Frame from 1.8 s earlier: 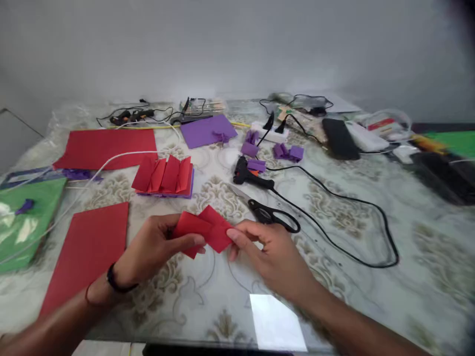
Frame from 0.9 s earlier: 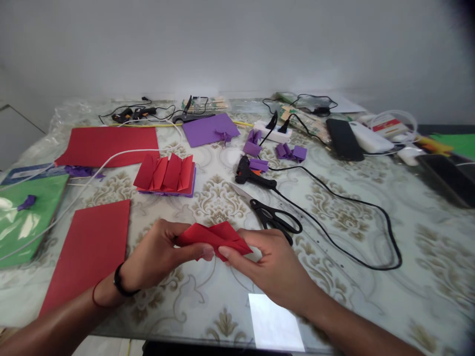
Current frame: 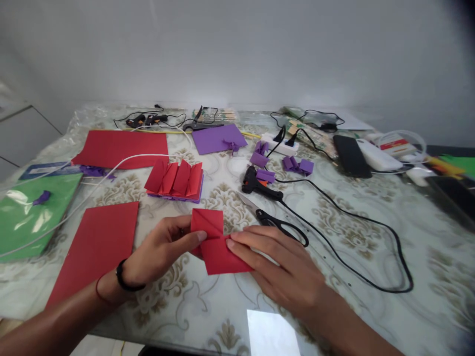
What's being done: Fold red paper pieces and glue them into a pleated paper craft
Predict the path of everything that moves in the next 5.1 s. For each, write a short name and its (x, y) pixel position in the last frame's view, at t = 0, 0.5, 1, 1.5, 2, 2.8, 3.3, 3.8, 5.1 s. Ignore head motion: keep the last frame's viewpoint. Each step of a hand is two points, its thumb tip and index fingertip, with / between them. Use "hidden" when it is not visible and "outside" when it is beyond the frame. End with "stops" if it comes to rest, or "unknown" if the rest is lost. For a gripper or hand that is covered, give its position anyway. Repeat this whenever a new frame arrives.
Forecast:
creased red paper piece: (217, 244) (215, 282) (216, 294) (216, 258) (212, 248) (210, 249) (212, 257) (202, 247) (226, 235)
left hand: (210, 233)/(215, 240) (218, 271)/(198, 282) (223, 275)/(191, 284) (221, 255)/(214, 254) (222, 260)/(213, 232) (219, 260)/(210, 239) (217, 270)/(219, 250) (214, 256)/(207, 236) (220, 258)/(221, 246)
right hand: (254, 253)/(231, 248) (221, 261)/(227, 272) (223, 263)/(232, 282) (237, 236)/(246, 259) (225, 248)/(244, 268) (222, 256)/(233, 272) (228, 269)/(238, 276) (252, 251)/(253, 257) (226, 253)/(226, 249)

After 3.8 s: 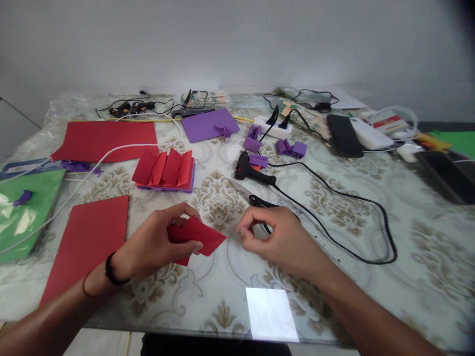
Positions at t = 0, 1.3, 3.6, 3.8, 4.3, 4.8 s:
creased red paper piece: (194, 236) (217, 223) (216, 242) (217, 241) (228, 221) (229, 214)
left hand: (206, 245)/(199, 226) (211, 246)/(214, 234) (205, 257)/(199, 242) (198, 251)/(191, 240) (186, 225)/(179, 222) (195, 226)/(196, 220)
right hand: (244, 236)/(245, 242) (217, 241)/(218, 237) (218, 258)/(225, 264) (224, 261)/(238, 266) (238, 249)/(246, 252) (244, 240)/(258, 244)

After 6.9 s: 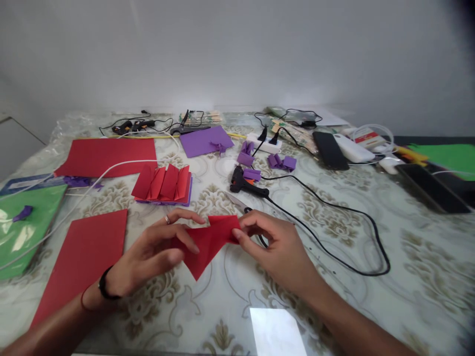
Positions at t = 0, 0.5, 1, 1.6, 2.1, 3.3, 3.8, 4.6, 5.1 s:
creased red paper piece: (208, 240) (213, 262) (209, 274) (209, 254) (211, 250) (208, 257) (215, 235) (228, 229) (230, 229)
right hand: (234, 229)/(238, 236) (228, 263)/(217, 235) (219, 268)/(219, 247) (223, 239)/(222, 216) (219, 239)/(219, 214) (222, 259)/(225, 258) (222, 232)/(226, 214) (238, 218)/(243, 224) (244, 210)/(239, 202)

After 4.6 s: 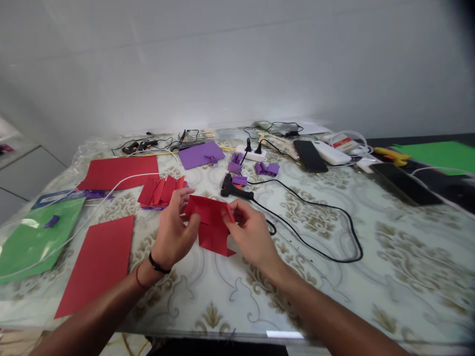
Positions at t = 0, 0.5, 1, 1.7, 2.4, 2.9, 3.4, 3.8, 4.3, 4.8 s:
creased red paper piece: (212, 222) (214, 222) (220, 236) (213, 241) (205, 244) (209, 252) (205, 260) (205, 253) (202, 244) (201, 257)
left hand: (199, 215)/(197, 196) (200, 210)/(203, 208) (203, 224)/(208, 216) (197, 230)/(200, 224) (196, 228)/(196, 227) (198, 233)/(201, 232) (199, 236)/(202, 244) (197, 239)/(201, 239) (193, 228)/(196, 229) (202, 240)/(206, 248)
right hand: (220, 213)/(224, 218) (223, 207)/(222, 202) (226, 217)/(225, 207) (234, 228)/(211, 214) (213, 229)/(210, 221) (214, 228)/(212, 234) (213, 234)/(211, 240) (216, 230)/(216, 240) (219, 224)/(219, 235) (213, 235)/(211, 240)

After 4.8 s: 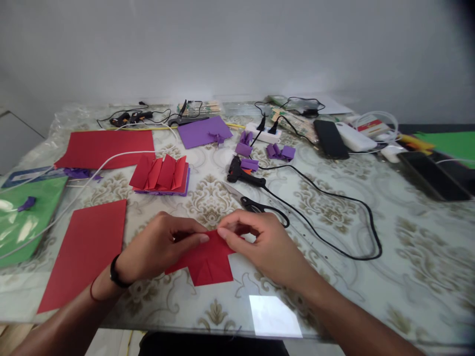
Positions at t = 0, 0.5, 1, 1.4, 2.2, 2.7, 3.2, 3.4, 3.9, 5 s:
creased red paper piece: (206, 255) (205, 260) (200, 249) (215, 238) (218, 244) (225, 239) (222, 256) (218, 254) (208, 206) (207, 228)
left hand: (208, 235)/(211, 242) (210, 239)/(216, 247) (201, 227)/(204, 234) (203, 225)/(197, 234) (198, 223)/(191, 234) (193, 209)/(195, 213) (207, 232)/(208, 238) (203, 229)/(203, 235) (181, 199)/(172, 200) (199, 217)/(191, 195)
right hand: (221, 230)/(219, 236) (217, 239)/(218, 245) (232, 225)/(234, 227) (229, 219)/(231, 223) (229, 218)/(232, 228) (237, 213)/(238, 220) (226, 232)/(227, 239) (233, 235)/(234, 239) (225, 228)/(231, 233) (227, 226)/(215, 215)

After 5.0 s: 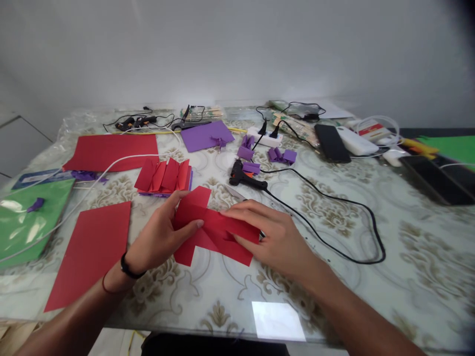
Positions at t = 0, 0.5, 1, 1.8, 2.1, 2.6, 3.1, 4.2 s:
creased red paper piece: (210, 229) (208, 227) (196, 212) (207, 218) (213, 233) (213, 246) (213, 249) (214, 282)
left hand: (202, 218)/(195, 197) (204, 220)/(194, 195) (191, 206)/(175, 187) (196, 212)/(186, 187) (200, 220)/(192, 194) (203, 232)/(204, 206) (208, 239)/(210, 208) (207, 267)/(230, 224)
right hand: (230, 227)/(218, 217) (229, 222)/(233, 206) (225, 226)/(224, 224) (247, 220)/(237, 188) (249, 230)/(228, 219) (235, 255)/(220, 234) (234, 251)/(236, 251) (237, 296)/(232, 289)

